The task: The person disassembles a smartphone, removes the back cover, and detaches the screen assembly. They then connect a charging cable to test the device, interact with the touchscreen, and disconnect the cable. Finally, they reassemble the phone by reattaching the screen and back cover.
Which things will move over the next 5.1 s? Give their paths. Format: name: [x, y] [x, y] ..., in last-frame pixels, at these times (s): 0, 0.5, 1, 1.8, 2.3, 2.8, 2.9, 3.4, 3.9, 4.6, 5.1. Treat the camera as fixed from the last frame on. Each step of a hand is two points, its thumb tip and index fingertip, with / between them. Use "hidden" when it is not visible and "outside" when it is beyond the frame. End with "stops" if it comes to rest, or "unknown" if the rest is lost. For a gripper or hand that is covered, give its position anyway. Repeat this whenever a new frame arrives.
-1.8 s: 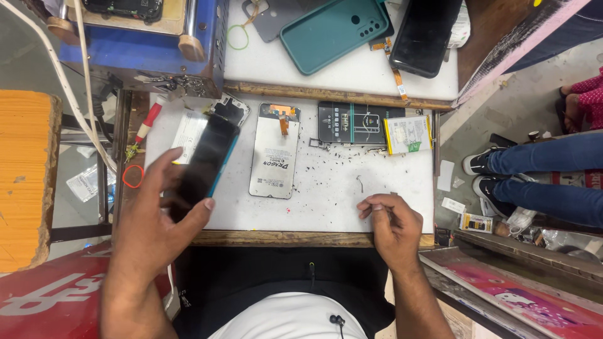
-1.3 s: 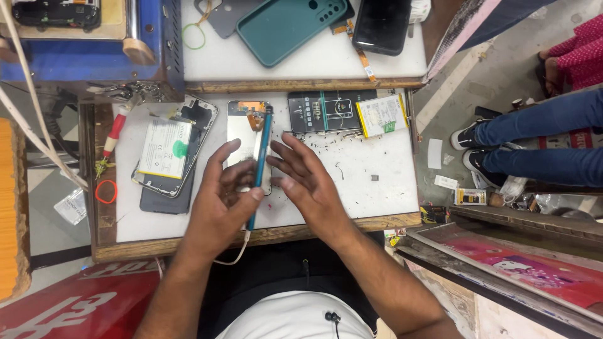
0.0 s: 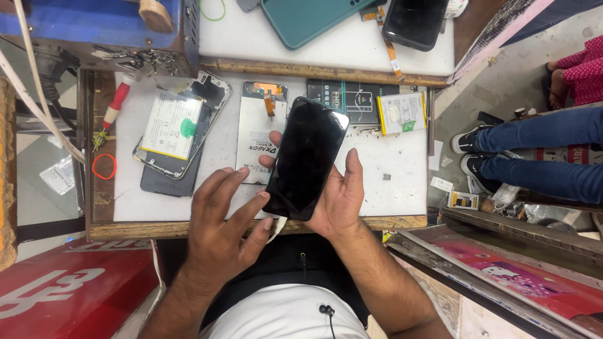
teal-edged smartphone: [305, 158] [307, 157] [315, 170] [333, 167] [329, 170] [330, 172] [331, 173] [332, 174] [319, 176] [313, 181] [310, 183]
white charging cable: [275, 233] [275, 233] [275, 233] [297, 237] [297, 231] [295, 232] [294, 231] [296, 228] [279, 253] stops
left hand: [271, 218]/[266, 195] [295, 231]/[289, 192] [302, 231]/[299, 197] [303, 232]/[289, 231] [306, 239]/[297, 223] [302, 237]/[295, 224] [302, 237]/[295, 223] [307, 230]/[296, 232] [279, 213]/[276, 193] [291, 193]/[292, 142] [293, 205]/[301, 152]
right hand: [357, 148]/[294, 126] [356, 147]/[295, 126] [354, 160]/[301, 141] [373, 166]/[324, 139] [372, 167]/[322, 142] [370, 172]/[323, 145] [372, 173]/[324, 145] [377, 180]/[301, 168] [375, 171]/[297, 159] [364, 177]/[299, 160] [360, 177]/[293, 164]

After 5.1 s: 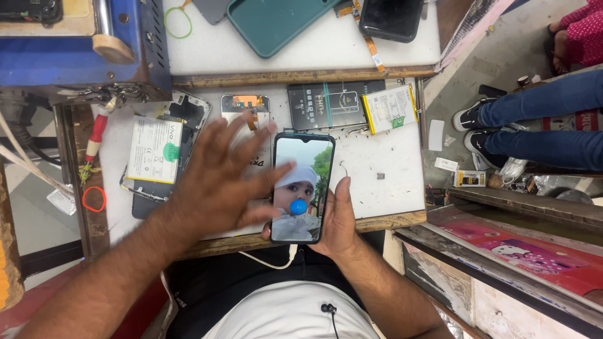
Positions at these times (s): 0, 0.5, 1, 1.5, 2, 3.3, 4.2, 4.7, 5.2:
teal-edged smartphone: [302, 188] [303, 189] [301, 191] [305, 185] [308, 184] [359, 134] [324, 178] [322, 181] [318, 195]
white charging cable: [271, 266] [271, 266] [271, 266] [271, 266] [271, 266] [278, 262] [169, 286] stops
left hand: [286, 215]/[288, 161] [276, 250]/[295, 199] [306, 246]/[321, 208] [305, 210]/[295, 160] [312, 151]/[289, 99] [277, 271]/[278, 253] [300, 261]/[299, 241] [323, 227]/[316, 178] [308, 185]/[266, 130]
right hand: [352, 177]/[284, 171] [350, 180]/[288, 171] [350, 184]/[293, 169] [354, 174]/[289, 168] [356, 175]/[291, 174] [416, 134]/[342, 112] [371, 162]/[304, 159] [372, 170]/[306, 164] [374, 190]/[307, 169]

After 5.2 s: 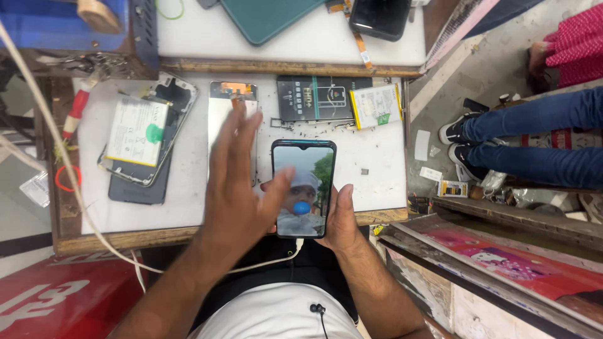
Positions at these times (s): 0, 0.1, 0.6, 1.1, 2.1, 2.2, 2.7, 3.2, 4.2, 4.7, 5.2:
teal-edged smartphone: [302, 188] [306, 187] [308, 190] [318, 173] [310, 179] [312, 179] [310, 178] [305, 163] [300, 184] [302, 180] [304, 177]
left hand: [293, 175]/[253, 115] [302, 221]/[264, 151] [290, 151]/[233, 93] [303, 243]/[306, 218] [316, 249]/[317, 205] [315, 251]/[315, 203] [311, 273]/[315, 228] [348, 254]/[380, 195] [273, 185]/[272, 130] [294, 211]/[295, 152] [300, 226]/[297, 174]
right hand: [358, 184]/[293, 163] [361, 182]/[285, 167] [362, 186]/[284, 175] [371, 167]/[299, 161] [365, 173]/[307, 159] [364, 172]/[303, 161] [366, 169]/[296, 161] [355, 176]/[323, 153] [355, 167]/[287, 161] [357, 167]/[294, 161] [355, 164]/[291, 156]

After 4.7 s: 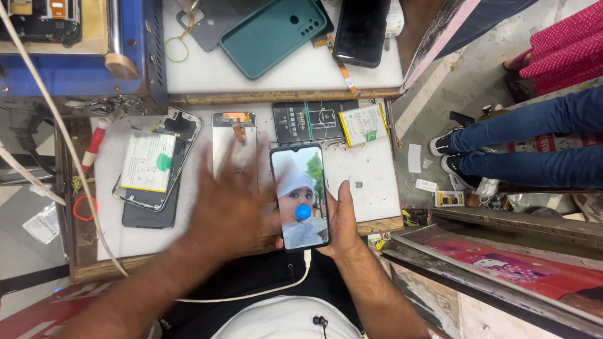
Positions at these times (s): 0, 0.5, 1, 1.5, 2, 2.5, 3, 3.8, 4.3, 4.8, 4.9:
teal-edged smartphone: [301, 197] [302, 194] [302, 199] [304, 195] [302, 193] [301, 194] [305, 195] [306, 195] [327, 188] [328, 187] [316, 191]
left hand: [295, 226]/[293, 171] [301, 240]/[295, 191] [300, 199]/[267, 154] [301, 181]/[301, 161] [319, 198]/[307, 202] [309, 234]/[284, 167] [310, 248]/[278, 173] [306, 234]/[276, 174] [272, 252]/[271, 238] [294, 297]/[294, 294] [282, 275]/[290, 269]
right hand: [351, 182]/[292, 180] [349, 178]/[289, 175] [350, 184]/[295, 178] [347, 184]/[288, 177] [344, 186]/[301, 178] [328, 203]/[304, 172] [322, 220]/[313, 177] [329, 214]/[322, 169] [364, 186]/[313, 165] [360, 184]/[312, 164] [350, 183]/[302, 169]

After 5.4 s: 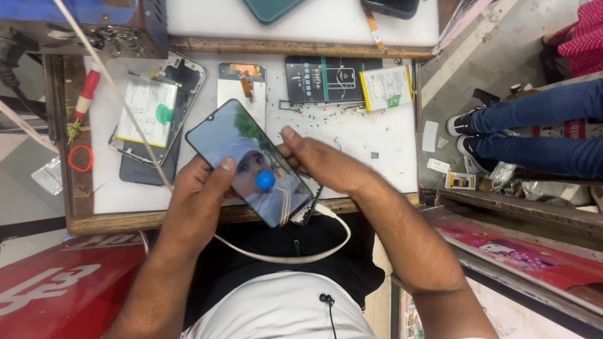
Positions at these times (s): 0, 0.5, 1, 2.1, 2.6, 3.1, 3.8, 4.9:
teal-edged smartphone: [252, 165] [255, 165] [260, 166] [271, 170] [270, 173] [274, 183] [262, 184] [272, 183]
left hand: [226, 163]/[244, 158] [236, 176]/[247, 166] [243, 175]/[260, 174] [231, 189]/[248, 131] [231, 196]/[251, 137] [235, 209]/[251, 149] [229, 200]/[251, 153] [229, 195]/[251, 152]
right hand: [291, 129]/[269, 162] [325, 182]/[333, 149] [318, 180]/[334, 140] [320, 190]/[331, 143] [315, 202]/[324, 152] [321, 190]/[331, 157] [271, 220]/[266, 153] [313, 226]/[330, 173]

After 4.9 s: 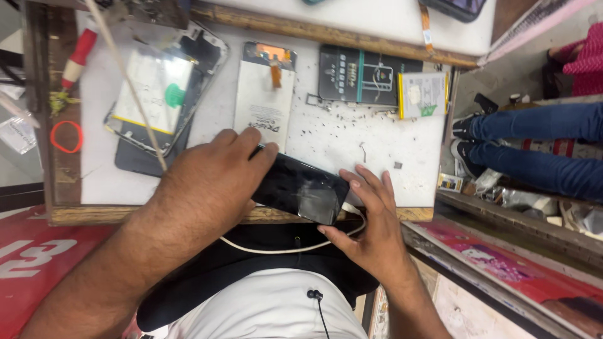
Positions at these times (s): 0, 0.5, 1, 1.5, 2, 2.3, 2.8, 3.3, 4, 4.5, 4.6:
teal-edged smartphone: [285, 183] [284, 183] [305, 193] [304, 193] [294, 193] [294, 193] [293, 196] [293, 197] [278, 183] stops
white charging cable: [278, 251] [278, 251] [307, 248] [304, 249] [300, 248] [300, 251] [297, 252] [292, 254] [283, 249] stops
left hand: [237, 192]/[267, 148] [253, 215]/[266, 142] [294, 231]/[313, 166] [295, 231]/[308, 168] [285, 231]/[302, 168] [283, 229]/[301, 169] [283, 232]/[300, 171] [282, 231]/[303, 172] [278, 227]/[251, 176] [308, 240]/[291, 182] [284, 225]/[255, 171]
right hand: [320, 230]/[351, 181] [330, 230]/[352, 184] [336, 214]/[343, 199] [340, 211]/[344, 199] [332, 218]/[335, 202] [332, 219]/[333, 203] [331, 216]/[332, 203] [325, 217]/[341, 210] [310, 227]/[343, 178] [311, 223]/[349, 180] [311, 224]/[349, 180]

